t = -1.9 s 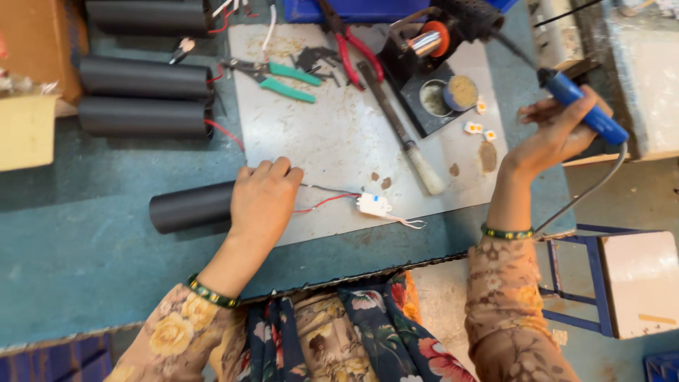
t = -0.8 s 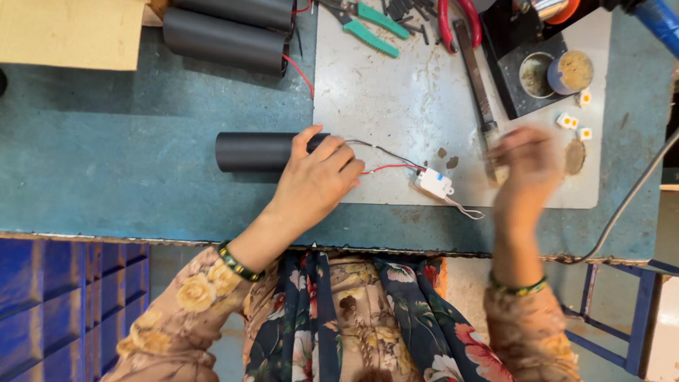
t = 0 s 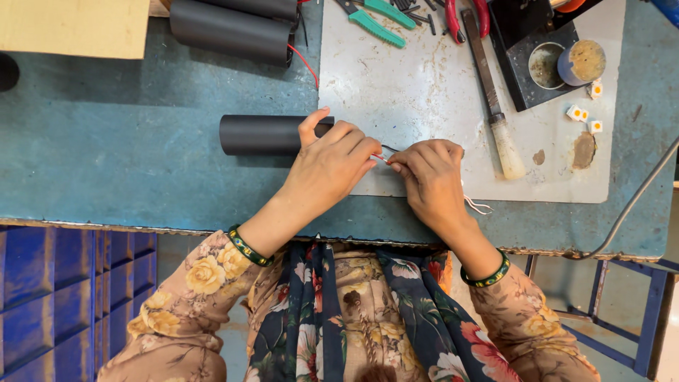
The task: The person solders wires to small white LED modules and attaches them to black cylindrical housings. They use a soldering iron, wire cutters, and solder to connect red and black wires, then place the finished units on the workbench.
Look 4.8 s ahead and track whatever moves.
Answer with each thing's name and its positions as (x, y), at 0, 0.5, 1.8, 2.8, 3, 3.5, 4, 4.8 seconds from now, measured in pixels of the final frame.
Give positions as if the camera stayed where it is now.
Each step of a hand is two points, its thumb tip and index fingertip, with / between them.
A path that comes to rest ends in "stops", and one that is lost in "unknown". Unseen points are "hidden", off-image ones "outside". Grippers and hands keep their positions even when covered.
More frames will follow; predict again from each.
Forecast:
black cylindrical housing: (275, 135) (276, 137) (274, 141) (294, 150) (332, 159) (329, 166) (317, 187) (318, 166)
white LED driver module: hidden hidden hidden (458, 161) (489, 142) (336, 134) (317, 190) (320, 114)
left hand: (374, 164)/(374, 153) (380, 164)/(380, 161) (368, 144)/(370, 145) (332, 175)/(338, 125) (354, 191)/(343, 131) (356, 196)/(323, 131) (344, 202)/(315, 148) (343, 192)/(304, 133)
right hand: (395, 164)/(394, 162) (395, 168)/(397, 163) (424, 170)/(425, 159) (453, 175)/(471, 149) (467, 157)/(500, 126) (352, 166)/(359, 93) (343, 193)/(323, 165) (341, 136)/(312, 105)

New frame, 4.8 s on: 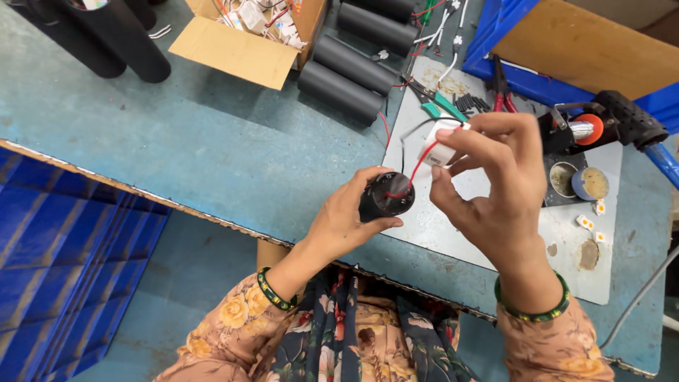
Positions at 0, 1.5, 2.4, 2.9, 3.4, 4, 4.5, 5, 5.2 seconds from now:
black cylindrical housing: (386, 197) (114, 88) (98, 30) (102, 14) outside (202, 1) stops
white LED driver module: (442, 143) (56, 41) outside outside outside outside stops
black cylindrical housing: (341, 93) (341, 93) (341, 93) (341, 93) (341, 93) (349, 95) (336, 114) (318, 142) (372, 157)
left hand: (399, 223)/(385, 171) (154, 80)/(64, 53) (165, 55)/(28, 25) (168, 40)/(39, 3) (174, 26)/outside (361, 133)/(379, 88) (347, 154)/(370, 106) (349, 174)/(371, 136) (397, 186)/(412, 140)
right hand: (435, 167)/(444, 135) (429, 228)/(436, 204) (438, 234)/(440, 222) (434, 242)/(437, 231) (442, 259)/(445, 243) (450, 250)/(448, 245) (451, 241)/(442, 240) (451, 228)/(441, 228) (438, 212)/(444, 193)

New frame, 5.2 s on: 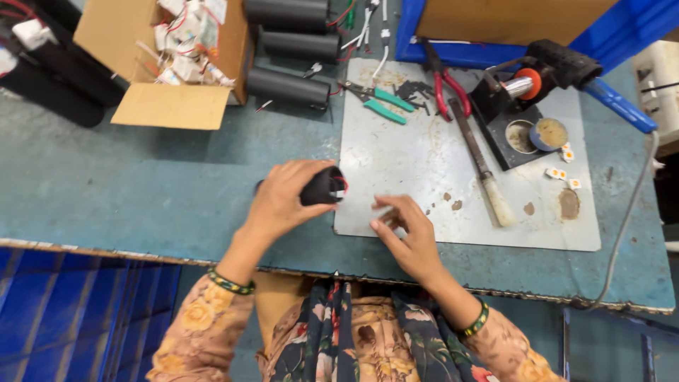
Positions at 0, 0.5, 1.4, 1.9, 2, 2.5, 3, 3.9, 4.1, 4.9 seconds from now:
black cylindrical housing: (304, 187) (307, 197) (317, 208) (322, 206) stops
small black heat-shrink sleeve: hidden hidden hidden hidden hidden hidden (413, 149) (416, 143) (417, 167) (411, 186)
left hand: (331, 209)/(328, 164) (339, 217)/(339, 176) (380, 215)/(379, 203) (391, 206)/(388, 203) (392, 205)/(387, 201) (393, 198)/(381, 195) (394, 200)/(382, 195) (392, 195)/(384, 188) (391, 197)/(382, 188) (389, 203)/(387, 196)
right hand: (377, 223)/(378, 203) (349, 209)/(348, 205) (394, 209)/(392, 202) (422, 175)/(420, 173) (443, 150)/(436, 149) (431, 116)/(427, 111) (431, 116)/(430, 107) (416, 148)/(414, 138) (421, 164)/(418, 159) (418, 182)/(418, 173)

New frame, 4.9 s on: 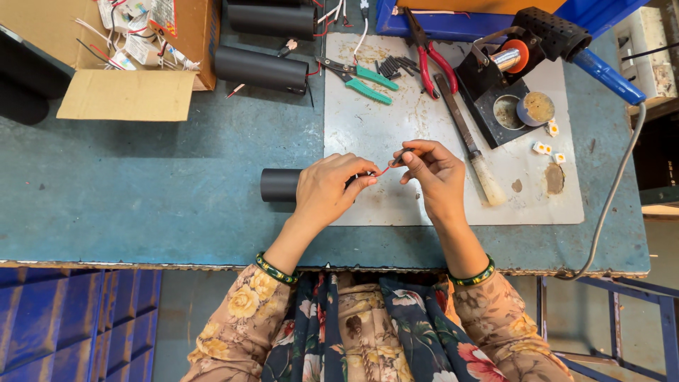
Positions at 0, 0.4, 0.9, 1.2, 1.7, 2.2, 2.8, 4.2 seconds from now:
black cylindrical housing: (308, 185) (306, 185) (306, 183) (309, 183) (308, 181) (313, 176) (319, 178) (318, 174)
small black heat-shrink sleeve: (398, 159) (386, 167) (382, 171) (383, 171) (381, 171) (378, 171) (368, 179) hidden
left hand: (377, 180)/(373, 173) (375, 179)/(372, 171) (375, 181)/(366, 170) (375, 182)/(366, 172) (374, 181)/(366, 173) (372, 181)/(364, 173) (368, 189)/(359, 177) (373, 190)/(365, 181)
right hand: (405, 155)/(404, 145) (394, 163)/(393, 153) (393, 175)/(394, 158) (383, 177)/(385, 171) (385, 176)/(387, 169) (396, 168)/(396, 163) stops

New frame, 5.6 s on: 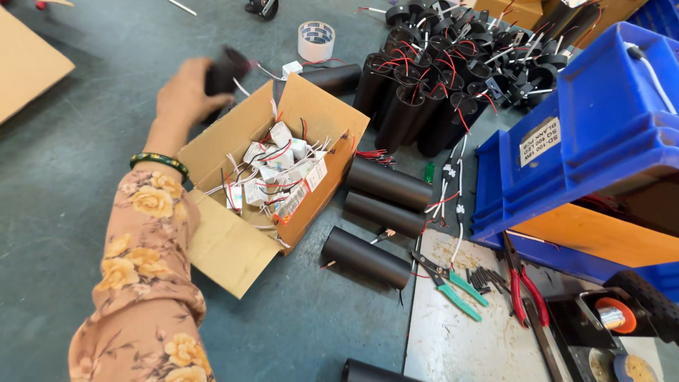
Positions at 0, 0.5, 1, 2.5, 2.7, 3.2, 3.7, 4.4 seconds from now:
black cylindrical housing: (382, 375) (382, 375) (382, 375) (366, 377) outside outside stops
black cylindrical housing: (224, 76) (208, 64) (270, 64) hidden hidden hidden hidden hidden
left hand: (230, 101)/(213, 67) (223, 80)/(194, 53) (209, 84)/(195, 61) outside outside outside outside outside

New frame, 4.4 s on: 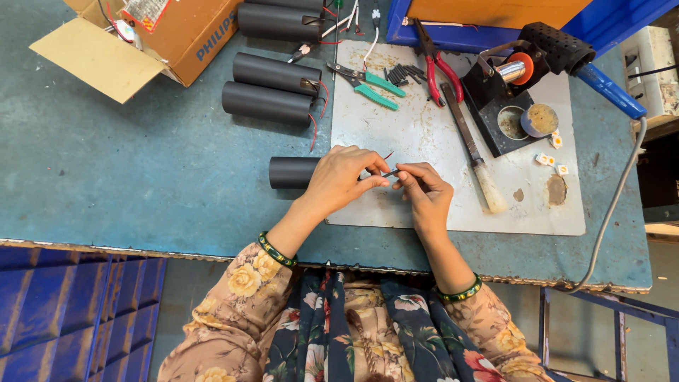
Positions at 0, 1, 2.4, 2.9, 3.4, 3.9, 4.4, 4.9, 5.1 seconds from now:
black cylindrical housing: (313, 173) (315, 171) (315, 171) (314, 171) (310, 172) (304, 170) (309, 165) (311, 163) (294, 162)
left hand: (388, 183)/(381, 170) (379, 184)/(377, 177) (375, 173)/(376, 167) (378, 179)/(374, 174) (378, 178)/(373, 176) (377, 181)/(372, 179) (376, 182)/(372, 178) (377, 182)/(374, 178) (357, 161)/(353, 160)
right hand: (401, 175)/(398, 167) (396, 178)/(395, 174) (388, 172)/(387, 166) (397, 179)/(395, 176) (433, 171)/(429, 162) (391, 181)/(399, 179) (415, 179)/(422, 169) (401, 175)/(405, 169) (461, 156)/(474, 147)

